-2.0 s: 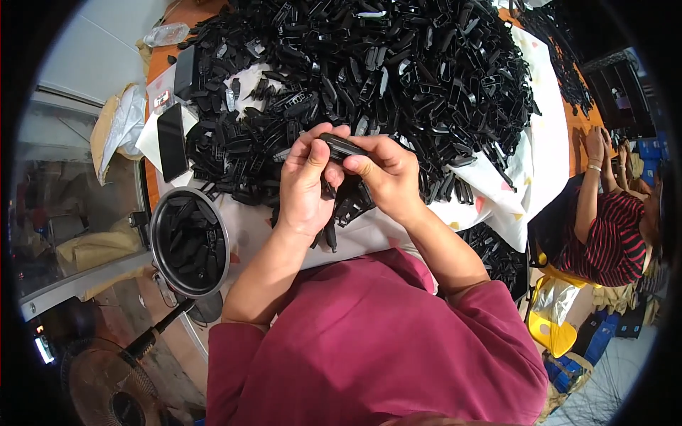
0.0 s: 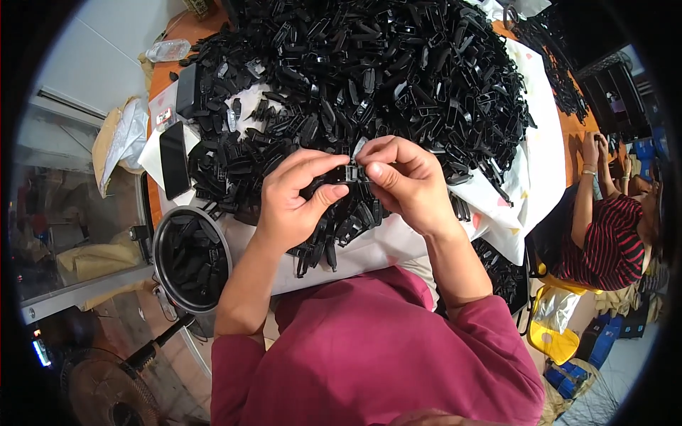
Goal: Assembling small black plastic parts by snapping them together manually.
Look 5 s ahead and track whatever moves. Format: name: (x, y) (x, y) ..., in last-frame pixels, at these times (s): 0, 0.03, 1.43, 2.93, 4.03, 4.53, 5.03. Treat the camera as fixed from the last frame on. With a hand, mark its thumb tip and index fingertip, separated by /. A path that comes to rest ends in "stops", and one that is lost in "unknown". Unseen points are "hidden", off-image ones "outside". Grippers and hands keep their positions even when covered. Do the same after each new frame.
black plastic clip: hidden hidden (366, 112) (344, 190) hidden hidden hidden
black plastic clip cover: hidden hidden hidden hidden (281, 143) (300, 144) (318, 163)
black plastic clip frame: hidden hidden hidden hidden hidden (344, 129) (336, 164)
left hand: (348, 189)/(344, 158) (348, 189)/(344, 158) (233, 191)/(221, 186) (326, 188)/(335, 171) (288, 149)/(287, 134) (309, 150)/(304, 136) (329, 172)/(320, 147)
right hand: (371, 164)/(370, 166) (371, 164)/(370, 166) (362, 121)/(363, 106) (350, 204)/(349, 185) (367, 98)/(370, 92) (343, 138)/(349, 127) (354, 173)/(337, 155)

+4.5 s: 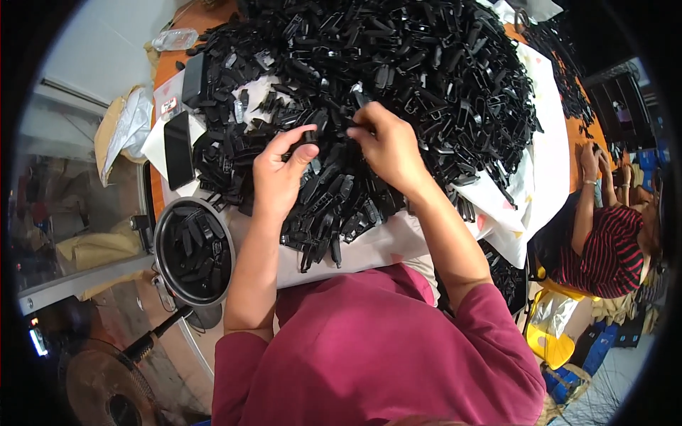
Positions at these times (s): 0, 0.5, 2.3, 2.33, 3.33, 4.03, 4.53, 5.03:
black plastic clip cover: (309, 138) (328, 159) hidden hidden hidden hidden hidden (319, 224)
black plastic clip frame: (354, 125) (345, 160) hidden hidden hidden hidden hidden hidden
black plastic clip cover: hidden hidden (344, 114) (343, 117) (342, 139) (344, 148) (347, 166) (342, 179)
black plastic clip frame: hidden hidden (380, 113) (382, 112) (369, 135) (366, 150) (364, 167) hidden
left hand: (318, 145)/(313, 131) (339, 168)/(330, 143) (342, 127)/(331, 120) (339, 130)/(329, 123) (348, 156)/(344, 140) (350, 160)/(344, 135) (347, 175)/(343, 151) (320, 182)/(326, 163)
right hand: (352, 134)/(358, 123) (363, 170)/(347, 151) (386, 125)/(389, 105) (385, 124)/(389, 102) (384, 125)/(369, 116) (378, 156)/(374, 136) (377, 179)/(368, 159) (344, 194)/(346, 179)

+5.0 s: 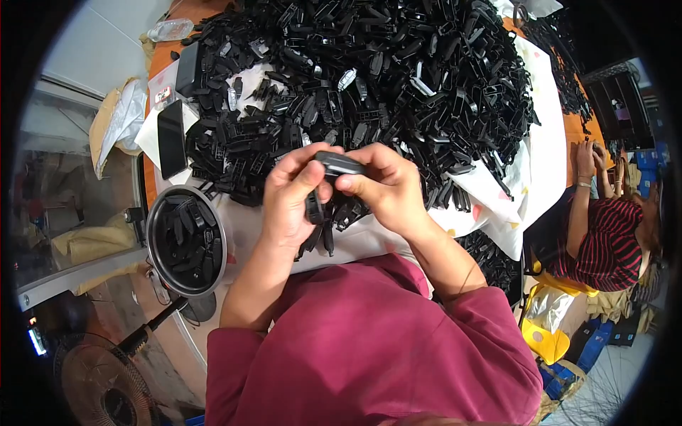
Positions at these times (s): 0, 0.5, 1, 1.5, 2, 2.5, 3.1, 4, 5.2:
black plastic clip frame: hidden hidden (383, 117) (367, 109) (367, 119) (370, 140) hidden hidden hidden
black plastic clip cover: hidden hidden hidden hidden (339, 127) (348, 137) (353, 150) hidden hidden
black plastic clip cover: hidden hidden hidden hidden hidden hidden hidden (325, 93) (347, 133)
black plastic clip frame: hidden hidden hidden hidden hidden hidden hidden (389, 121) (370, 134)
left hand: (317, 165)/(323, 146) (211, 164)/(198, 159) (317, 121)/(303, 114) (325, 120)/(313, 109) (351, 142)/(346, 110) (359, 158)/(353, 124) (338, 145)/(345, 129) (328, 102)/(311, 98) (354, 150)/(348, 122)
right hand: (341, 179)/(343, 163) (416, 89)/(423, 84) (379, 123)/(380, 106) (366, 118)/(369, 98) (364, 131)/(362, 107) (377, 150)/(373, 126) (355, 162)/(356, 145) (395, 128)/(400, 122) (387, 145)/(377, 118)

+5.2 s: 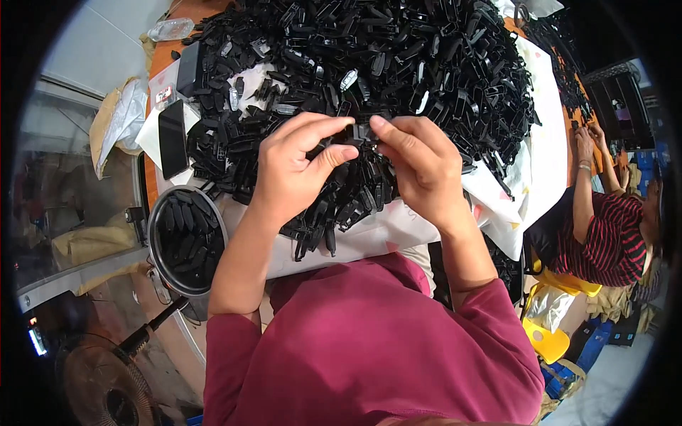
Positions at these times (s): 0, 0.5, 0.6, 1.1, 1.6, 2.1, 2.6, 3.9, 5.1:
black plastic clip cover: hidden (331, 190) (331, 187) (320, 172) hidden hidden hidden hidden hidden
black plastic clip cover: (346, 134) (349, 154) (349, 151) (334, 135) hidden hidden hidden hidden hidden
black plastic clip cover: hidden hidden hidden hidden hidden (316, 123) (344, 132) (358, 137) hidden
black plastic clip frame: hidden hidden hidden hidden hidden (388, 99) (383, 113) (384, 141) hidden
left hand: (354, 152)/(348, 123) (337, 146)/(347, 133) (332, 145)/(345, 132) (303, 129)/(320, 117) (311, 96)/(300, 91) (324, 108)/(329, 104) (362, 132)/(365, 127) (374, 157)/(366, 121) (238, 189)/(232, 176)
right hand: (388, 146)/(377, 119) (362, 159)/(370, 134) (360, 164)/(365, 140) (343, 149)/(343, 134) (399, 100)/(398, 98) (386, 96)/(391, 99) (389, 110)/(389, 115) (405, 113)/(399, 125) (348, 166)/(348, 147)

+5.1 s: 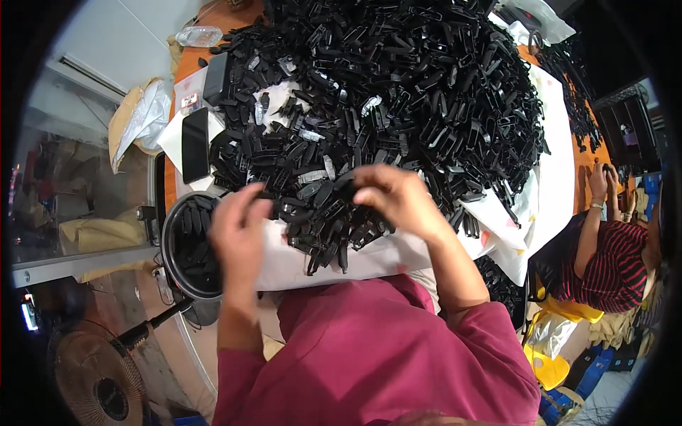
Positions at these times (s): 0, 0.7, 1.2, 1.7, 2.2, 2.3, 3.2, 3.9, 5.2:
black plastic clip cover: hidden (348, 137) (303, 153) (336, 150) (347, 165) (350, 166) (351, 169) (382, 152) hidden
black plastic clip frame: hidden hidden hidden (361, 143) (371, 166) (376, 167) hidden hidden hidden
left hand: (258, 202)/(253, 188) (347, 143)/(347, 133) (296, 157)/(293, 136) (335, 160)/(318, 119) (344, 182)/(323, 135) (346, 183)/(325, 136) (349, 180)/(338, 150) (360, 141)/(367, 129) (376, 143)/(375, 117)
right hand: (365, 188)/(366, 169) (354, 146)/(353, 134) (341, 129)/(336, 111) (365, 158)/(360, 131) (380, 176)/(377, 151) (381, 177)/(378, 152) (368, 187)/(366, 166) (384, 166)/(383, 154) (419, 148)/(413, 126)

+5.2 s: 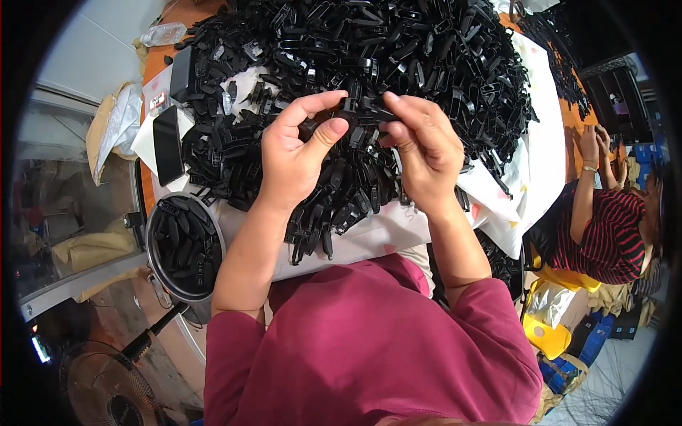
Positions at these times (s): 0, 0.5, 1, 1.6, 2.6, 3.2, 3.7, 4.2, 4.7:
black plastic clip cover: (343, 112) (346, 128) (296, 123) hidden hidden hidden hidden hidden hidden
black plastic clip cover: hidden hidden hidden (331, 99) (348, 123) (359, 132) (234, 181) hidden hidden
black plastic clip frame: hidden hidden hidden (373, 81) (372, 124) hidden hidden hidden hidden
left hand: (345, 122)/(342, 95) (335, 129)/(344, 114) (292, 96)/(294, 95) (349, 104)/(339, 104) (355, 143)/(349, 113) (361, 144)/(359, 118) (225, 186)/(220, 174) (263, 116)/(251, 117) (300, 112)/(289, 102)
right hand: (393, 123)/(384, 100) (363, 148)/(358, 125) (374, 105)/(373, 92) (376, 88)/(380, 75) (388, 133)/(382, 108) (373, 149)/(371, 125) (346, 139)/(352, 119) (364, 107)/(375, 96) (367, 114)/(366, 105)

